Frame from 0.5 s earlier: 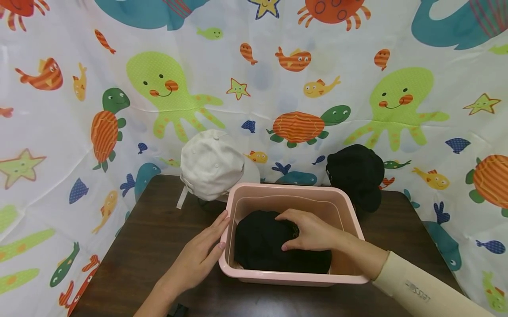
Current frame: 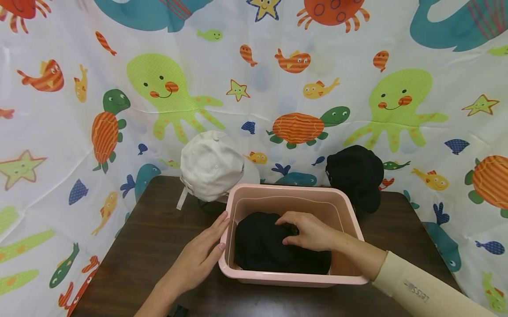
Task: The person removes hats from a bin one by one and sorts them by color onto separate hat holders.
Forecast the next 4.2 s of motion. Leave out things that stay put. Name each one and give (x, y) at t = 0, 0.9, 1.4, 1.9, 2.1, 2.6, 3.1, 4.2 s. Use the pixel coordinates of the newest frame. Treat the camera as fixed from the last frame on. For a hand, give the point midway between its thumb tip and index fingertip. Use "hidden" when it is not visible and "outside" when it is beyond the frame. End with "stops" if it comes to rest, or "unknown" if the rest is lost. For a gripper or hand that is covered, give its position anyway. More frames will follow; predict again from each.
black baseball cap: (275, 244) (277, 245) (276, 244) (279, 241) (282, 239) (286, 234) (289, 229) (311, 199)
right hand: (275, 235) (279, 236) (282, 231) (287, 226) (290, 223) (296, 217) (301, 211) (324, 184)

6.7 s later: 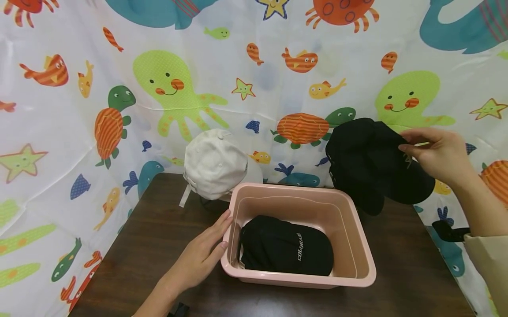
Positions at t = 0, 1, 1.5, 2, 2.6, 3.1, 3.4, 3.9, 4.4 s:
black baseball cap: (377, 159) (372, 169) (368, 173) (366, 175) (364, 176) stops
right hand: (400, 141) (393, 154) (388, 157) (386, 159) (384, 161) (385, 164) (385, 165) (392, 160) (394, 157)

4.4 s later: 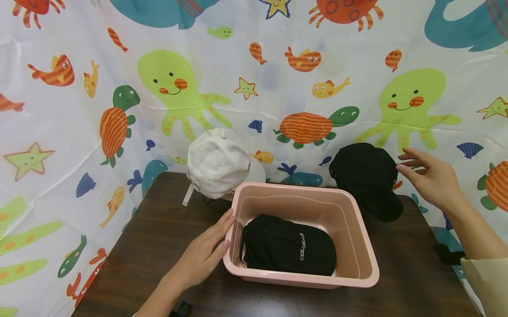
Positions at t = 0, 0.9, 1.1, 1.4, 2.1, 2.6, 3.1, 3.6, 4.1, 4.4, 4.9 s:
right hand: (398, 157) (376, 170) (368, 175) (355, 185) (331, 203) (316, 214) (301, 223) (289, 229) (282, 235) stops

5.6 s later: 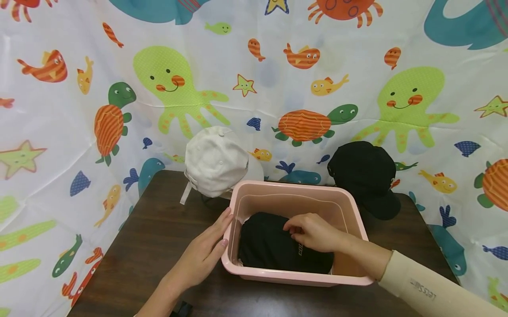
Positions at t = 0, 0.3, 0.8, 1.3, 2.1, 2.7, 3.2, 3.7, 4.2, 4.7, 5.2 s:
black baseball cap with white lettering: (283, 244) (283, 244) (285, 242) (288, 238) (298, 222) (312, 211) (325, 200) (344, 179) (368, 162) (382, 150) (388, 148)
right hand: (284, 235) (285, 232) (290, 229) (297, 224) (317, 201) (332, 190) (352, 177) (379, 160) (411, 137) (426, 125) (431, 126)

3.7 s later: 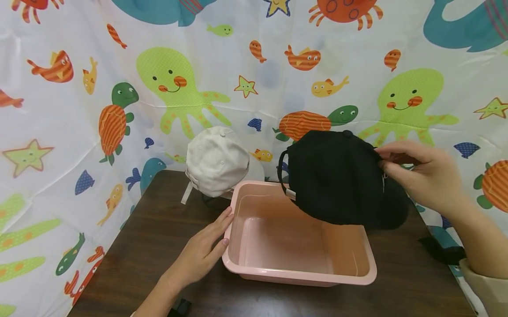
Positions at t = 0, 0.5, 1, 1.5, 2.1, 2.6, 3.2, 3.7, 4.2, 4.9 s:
black baseball cap with white lettering: (344, 179) (367, 163) (382, 151) (387, 148) (383, 157) (377, 162) (373, 168) (371, 172) (367, 175) (364, 175)
right hand: (379, 160) (410, 138) (425, 126) (430, 127) (417, 138) (411, 145) (405, 152) (403, 157) (399, 163) (396, 169)

